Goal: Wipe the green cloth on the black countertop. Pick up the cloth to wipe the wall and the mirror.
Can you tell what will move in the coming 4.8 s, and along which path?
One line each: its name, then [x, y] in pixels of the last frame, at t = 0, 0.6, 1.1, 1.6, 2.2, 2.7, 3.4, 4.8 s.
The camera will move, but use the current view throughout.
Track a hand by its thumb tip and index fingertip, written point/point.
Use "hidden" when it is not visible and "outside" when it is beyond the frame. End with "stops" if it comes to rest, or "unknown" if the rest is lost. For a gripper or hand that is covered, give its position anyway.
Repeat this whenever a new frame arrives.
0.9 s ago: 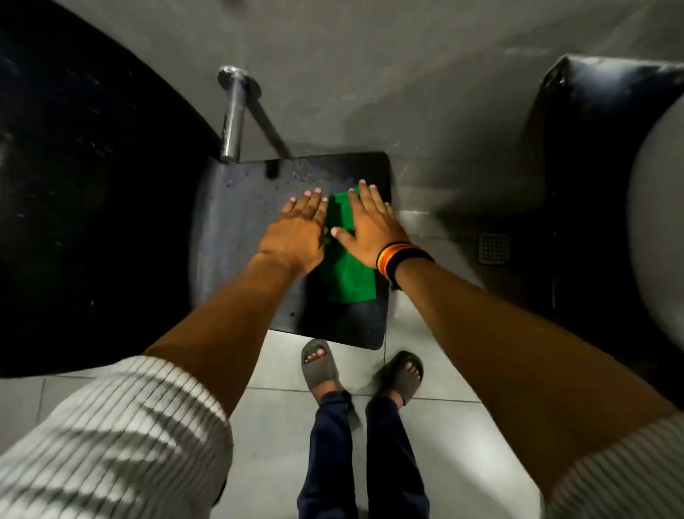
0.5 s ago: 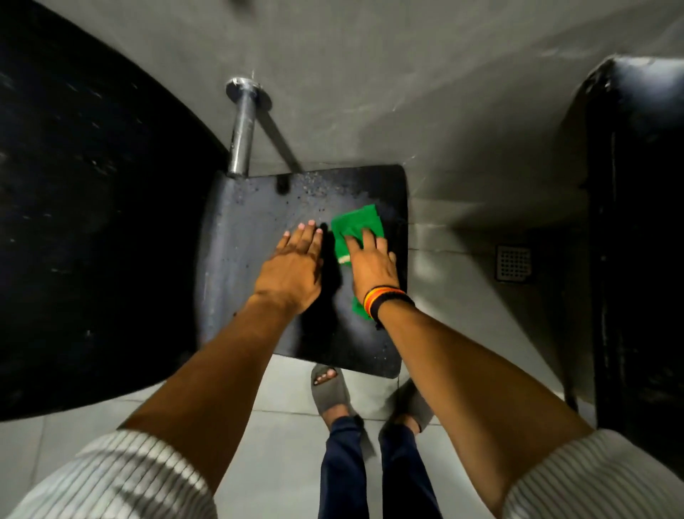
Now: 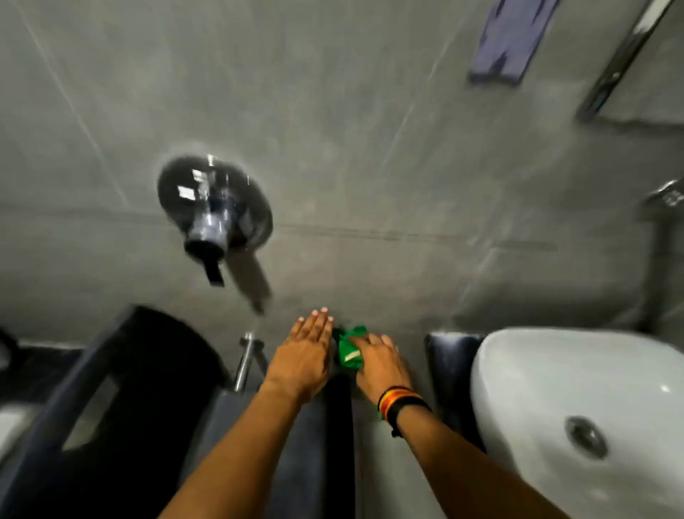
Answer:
green cloth: [352, 350] outside outside [630, 65] hidden hidden outside [633, 35]
left hand: [325, 347]/[328, 312] outside outside outside outside outside outside outside
right hand: [366, 370]/[350, 337] outside unknown

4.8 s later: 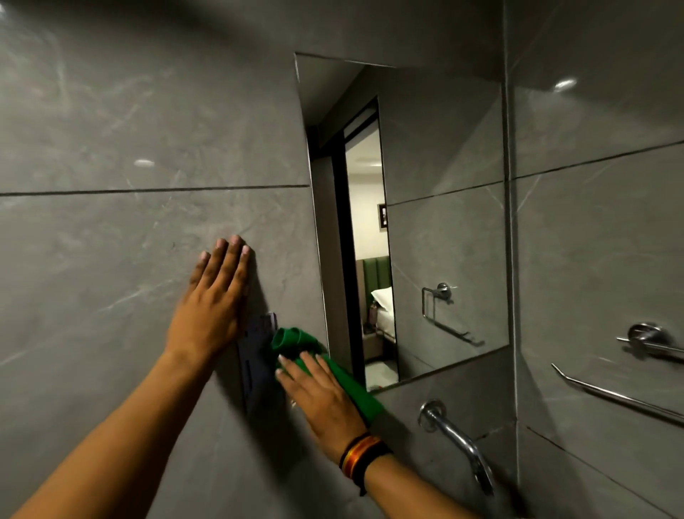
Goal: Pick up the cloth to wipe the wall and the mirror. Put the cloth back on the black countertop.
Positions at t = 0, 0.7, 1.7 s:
green cloth: [324, 372] outside outside
left hand: [239, 294]/[239, 249] outside/[144, 480] outside
right hand: [310, 398]/[280, 372] outside/[188, 499] outside

